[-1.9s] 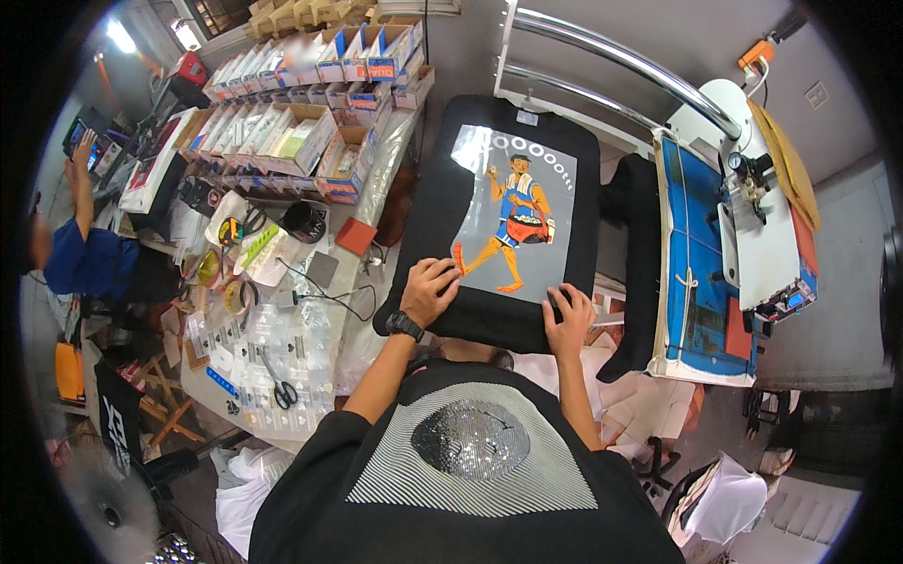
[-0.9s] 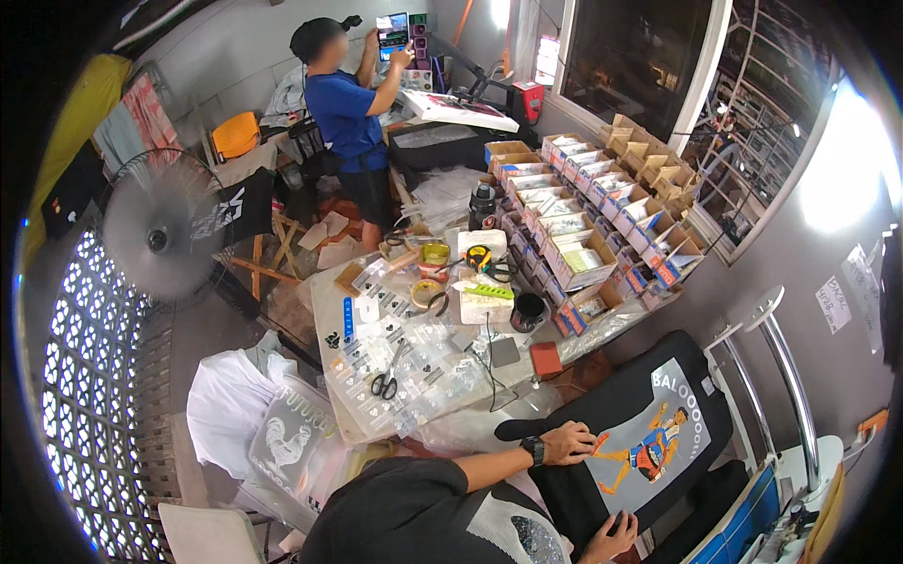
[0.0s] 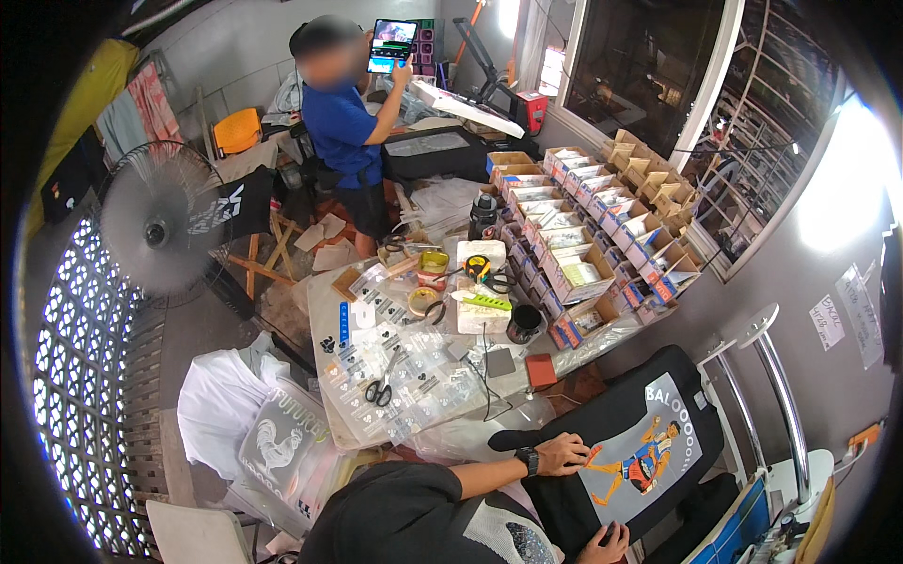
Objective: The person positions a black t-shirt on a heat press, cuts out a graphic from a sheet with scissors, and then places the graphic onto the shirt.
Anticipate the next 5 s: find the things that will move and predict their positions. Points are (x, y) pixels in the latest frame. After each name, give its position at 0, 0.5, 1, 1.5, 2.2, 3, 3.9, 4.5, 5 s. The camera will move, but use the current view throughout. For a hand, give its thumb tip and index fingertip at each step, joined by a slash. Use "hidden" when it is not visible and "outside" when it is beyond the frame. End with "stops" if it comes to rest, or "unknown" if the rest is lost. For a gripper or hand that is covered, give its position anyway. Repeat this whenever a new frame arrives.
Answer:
left hand: (578, 469)/(586, 462) (578, 469)/(587, 462) (579, 468)/(589, 462) (573, 463)/(580, 461) (577, 469)/(583, 463) (571, 462)/(580, 457) (536, 412)/(528, 421) (505, 404)/(507, 409) (485, 410)/(482, 412)
right hand: (606, 525)/(616, 522) (608, 524)/(617, 522) (603, 533)/(616, 529) (599, 527)/(612, 523) (606, 530)/(617, 525) (599, 524)/(611, 520) (603, 562)/(589, 555) outside outside

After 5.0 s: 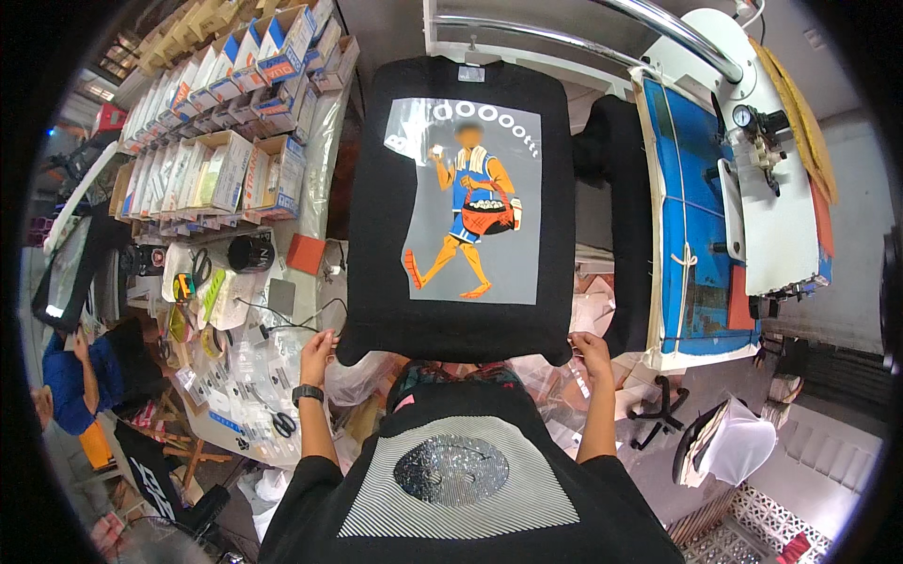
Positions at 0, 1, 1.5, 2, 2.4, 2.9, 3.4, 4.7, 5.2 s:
left hand: (326, 331)/(332, 329) (337, 278)/(338, 274) (415, 275)/(417, 255) (416, 275)/(417, 254) (416, 276)/(416, 252) (415, 275)/(416, 252) (415, 273)/(416, 252) (385, 243)/(376, 220) (328, 172)/(361, 172)
right hand: (575, 329)/(569, 336) (586, 278)/(592, 275) (528, 279)/(535, 257) (529, 279)/(537, 257) (528, 282)/(536, 260) (527, 282)/(536, 260) (529, 278)/(535, 259) (569, 253)/(578, 236) (593, 180)/(560, 186)

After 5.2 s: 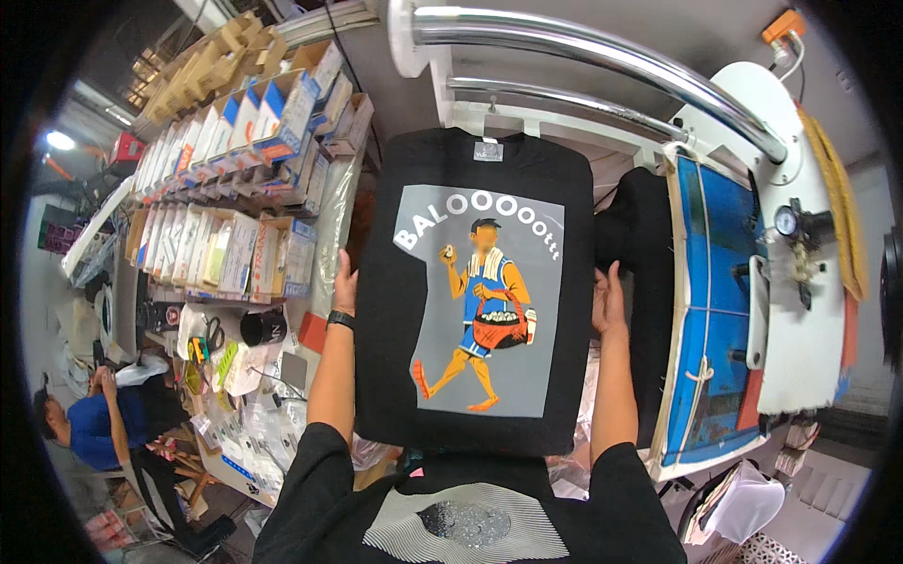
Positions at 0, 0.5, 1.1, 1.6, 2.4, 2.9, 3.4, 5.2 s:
left hand: (339, 252)/(374, 251) (295, 226)/(303, 212) (320, 207)/(325, 206) (306, 232)/(309, 222) (311, 217)/(320, 216) (337, 225)/(352, 230) (360, 250)/(378, 254) (357, 408)/(354, 401)
right hand: (616, 264)/(581, 266) (658, 251)/(658, 244) (648, 261)/(644, 250) (623, 248)/(621, 245) (625, 249)/(625, 252) (632, 252)/(625, 255) (607, 274)/(594, 285) (583, 423)/(588, 417)

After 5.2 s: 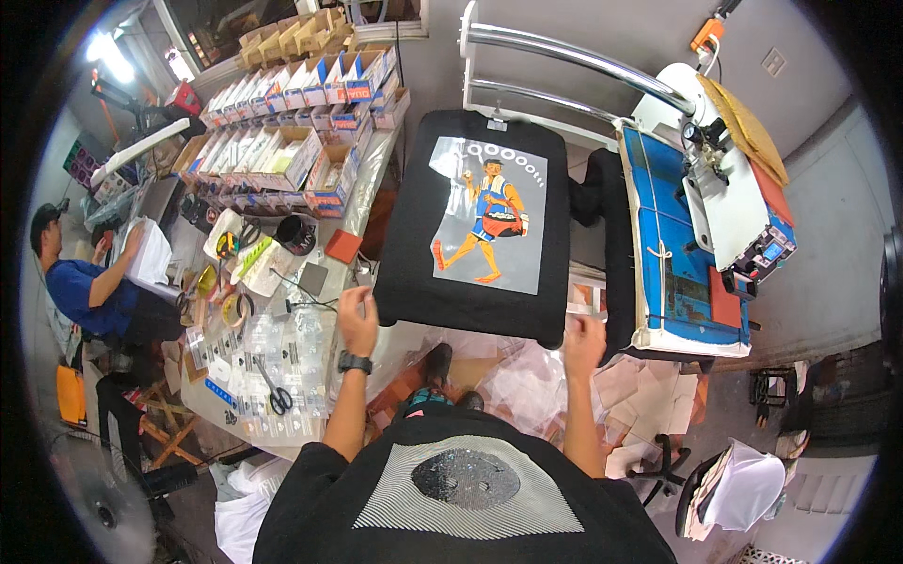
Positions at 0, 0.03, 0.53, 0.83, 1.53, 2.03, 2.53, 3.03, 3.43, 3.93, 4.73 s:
left hand: (367, 301)/(366, 294) (381, 295)/(381, 287) (435, 285)/(435, 271) (433, 289)/(434, 275) (433, 291)/(434, 274) (433, 292)/(433, 272) (434, 295)/(433, 272) (391, 340)/(394, 327) (435, 253)/(434, 237) stops
right hand: (569, 324)/(573, 319) (561, 317)/(565, 310) (523, 303)/(526, 288) (525, 303)/(525, 290) (526, 302)/(525, 288) (526, 301)/(526, 287) (525, 301)/(528, 286) (658, 301)/(658, 289) (531, 260)/(537, 243) stops

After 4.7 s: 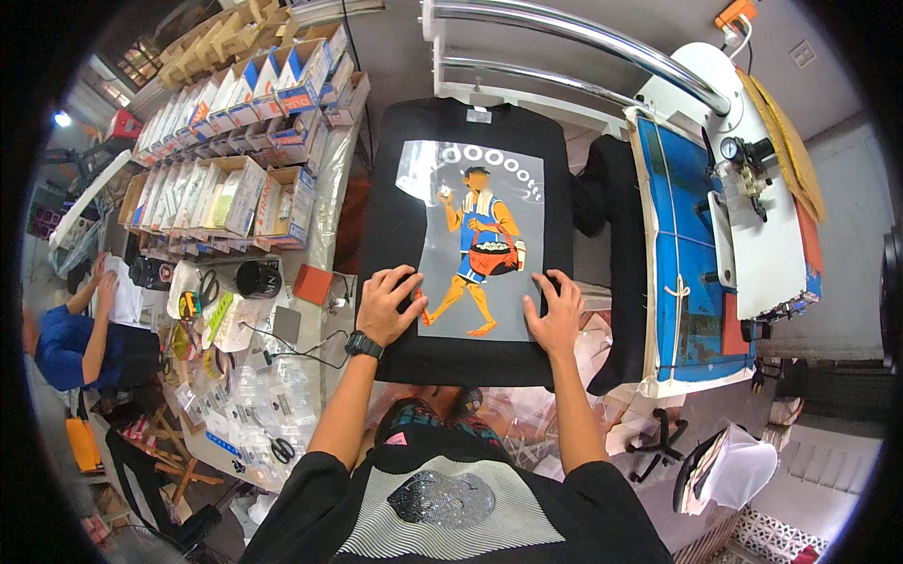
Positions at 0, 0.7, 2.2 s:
left hand: (422, 301)/(418, 277) (423, 299)/(419, 274) (380, 492)/(381, 489)
right hand: (528, 300)/(538, 277) (528, 301)/(538, 278) (745, 304)/(748, 298)

